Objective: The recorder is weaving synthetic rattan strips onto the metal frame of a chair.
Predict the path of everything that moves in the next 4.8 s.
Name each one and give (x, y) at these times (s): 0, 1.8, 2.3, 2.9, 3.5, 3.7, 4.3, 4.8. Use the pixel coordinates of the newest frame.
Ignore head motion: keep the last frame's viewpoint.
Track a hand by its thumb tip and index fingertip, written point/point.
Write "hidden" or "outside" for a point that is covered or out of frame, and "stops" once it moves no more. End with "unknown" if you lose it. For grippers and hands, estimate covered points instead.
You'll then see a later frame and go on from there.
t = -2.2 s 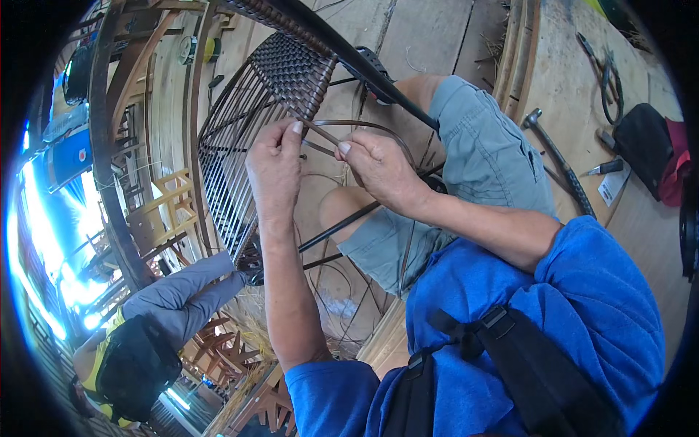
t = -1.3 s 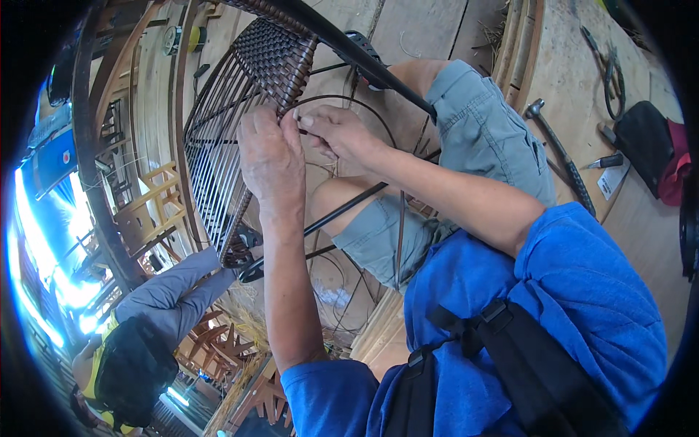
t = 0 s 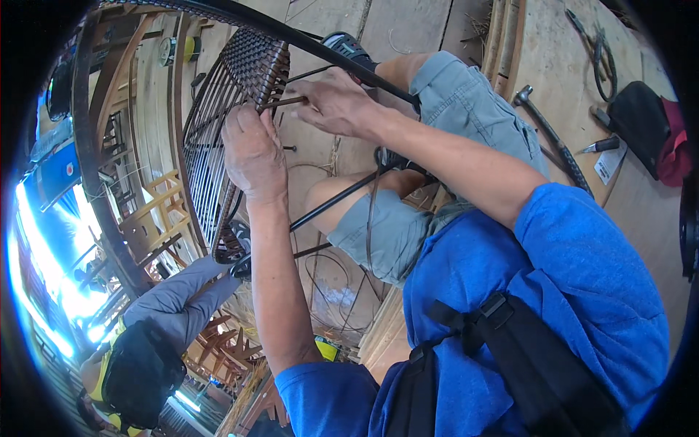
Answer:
long brown synthetic rattan strip: (284, 102) (302, 96) (304, 96) (299, 100) (276, 83) (268, 84) (266, 90) (330, 136)
left hand: (268, 115)/(252, 106) (256, 123)/(254, 121) (263, 117)/(265, 123) (271, 113)/(282, 131) (246, 118)/(233, 112) (275, 103)/(247, 101) (266, 91)/(261, 90) (269, 111)/(265, 103)
right hand: (299, 104)/(300, 81) (322, 62)/(320, 69) (319, 67)/(318, 67) (316, 61)/(323, 65) (295, 63)/(300, 69) (285, 74)/(285, 73) (270, 78)/(272, 74) (255, 91)/(246, 74)

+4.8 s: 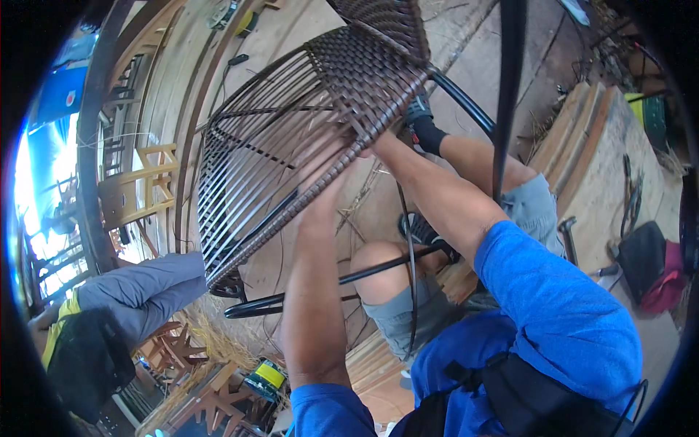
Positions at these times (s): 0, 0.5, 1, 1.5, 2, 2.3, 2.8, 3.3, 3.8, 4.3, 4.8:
long brown synthetic rattan strip: (402, 202) (373, 135) (386, 147) (373, 144) (378, 146) (365, 147) (377, 145) (353, 182) (392, 181) (388, 317) (368, 272)
left hand: (356, 151)/(353, 138) (365, 143)/(357, 131) (328, 339)/(327, 329) (353, 153)/(337, 143) (353, 136)/(336, 123) (348, 138)/(334, 121) (350, 125)/(355, 129) (354, 116)/(356, 114) (409, 241)/(411, 223) outside (351, 146)/(347, 127)
right hand: (327, 107)/(325, 83) (375, 124)/(372, 130) (394, 153)/(389, 151) (389, 163)/(391, 162) (395, 173)/(393, 182) (389, 169)/(383, 166) (400, 158)/(409, 167) (340, 130)/(346, 125) (399, 194)/(398, 171) (401, 216)/(398, 203) (422, 154)/(390, 158)

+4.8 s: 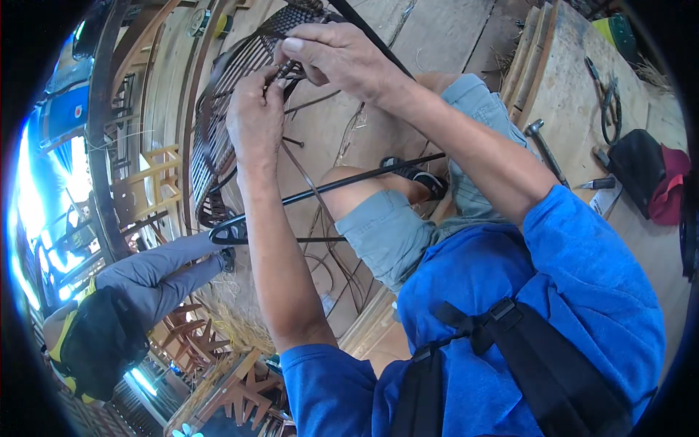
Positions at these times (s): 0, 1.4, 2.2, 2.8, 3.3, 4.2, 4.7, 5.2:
long brown synthetic rattan strip: (300, 169) (304, 99) (342, 101) (344, 99) (342, 104) (344, 124) (346, 131) (354, 131)
left hand: (278, 84)/(274, 73) (325, 116)/(304, 118) (332, 116)/(312, 116) (333, 119)/(313, 125) (325, 121)/(306, 126) (323, 122)/(312, 116) (327, 120)/(314, 125) (306, 116)/(302, 118)
right hand: (283, 54)/(279, 69) (196, 128)/(218, 122) (251, 248)/(253, 241) (328, 156)/(318, 148) (321, 134)/(309, 135) (356, 127)/(351, 140) (367, 140)/(359, 154) (382, 142)/(375, 156)

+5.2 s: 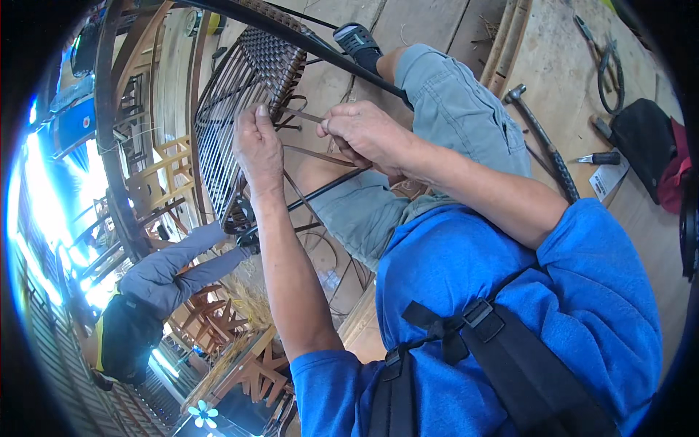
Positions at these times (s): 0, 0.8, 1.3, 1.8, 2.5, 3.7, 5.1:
long brown synthetic rattan strip: (306, 116) (308, 113) (317, 152) (373, 246) (247, 177) (344, 153) (281, 153)
left hand: (263, 108)/(263, 109) (278, 114)/(268, 94) (355, 181)/(348, 181) (384, 303)/(387, 308) (294, 191)/(291, 190) (305, 218)/(366, 207) (312, 265)/(301, 265)
right hand: (326, 124)/(324, 137) (336, 120)/(335, 133) (324, 107)/(323, 118) (321, 118)/(317, 128) (236, 59)/(244, 72) (283, 124)/(292, 132) (272, 143)/(279, 154)

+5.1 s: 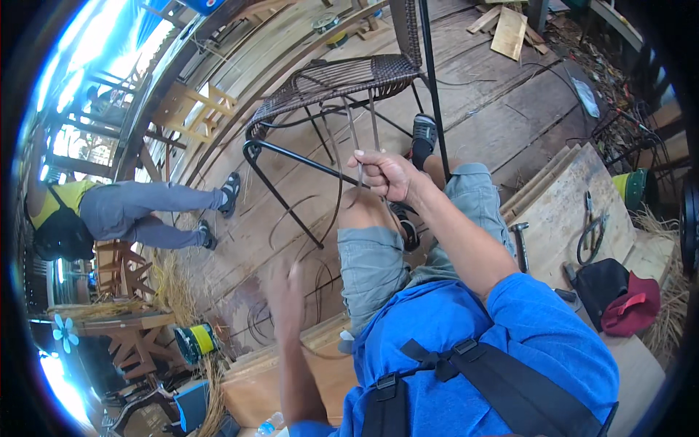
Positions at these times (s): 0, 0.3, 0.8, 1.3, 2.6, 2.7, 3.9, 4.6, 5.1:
long brown synthetic rattan strip: (358, 164) (362, 131) (328, 202) (347, 187) (342, 148) (332, 147) (316, 208) (343, 143) (341, 199)
left hand: (299, 270)/(285, 265) (339, 113)/(338, 120) (327, 345)/(328, 350) (324, 155)/(331, 169) (332, 147)/(333, 162) (329, 167)/(331, 180) (306, 393)/(301, 400) (296, 151)/(295, 166) (202, 397)/(206, 401)
right hand: (358, 152)/(356, 163) (352, 157)/(350, 168) (333, 158)/(331, 171) (337, 164)/(342, 175) (344, 171)/(350, 179) (343, 170)/(344, 178) (315, 170)/(311, 180) (322, 176)/(325, 188) (310, 169)/(314, 179)

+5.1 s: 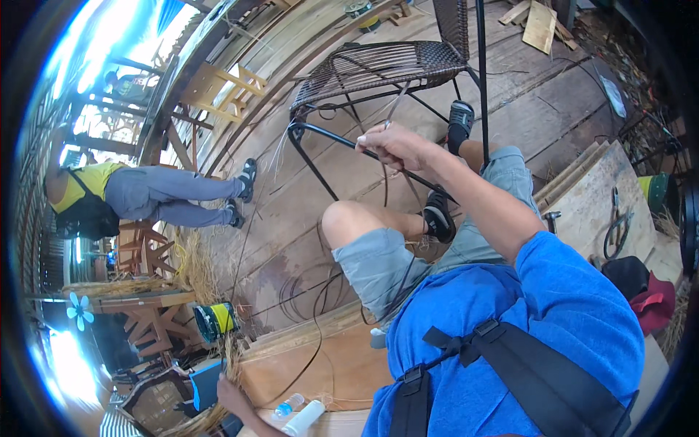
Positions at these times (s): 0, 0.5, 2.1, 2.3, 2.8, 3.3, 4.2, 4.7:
long brown synthetic rattan strip: (388, 175) (415, 123) (375, 190) (399, 125) (388, 129) (383, 200) (334, 205) (355, 175)
left hand: (223, 374)/(227, 378) (257, 285)/(244, 288) (363, 120)/(362, 137) (349, 147)/(345, 161) (301, 416)/(293, 416) (303, 317)/(297, 316) (305, 350)/(299, 356) (350, 195)/(360, 212)
right hand: (362, 142)/(365, 152) (387, 155)/(388, 165) (366, 155)/(370, 169) (371, 154)/(375, 168) (357, 155)/(361, 164) (351, 151)/(347, 160) (349, 152)/(347, 163) (356, 155)/(354, 166)

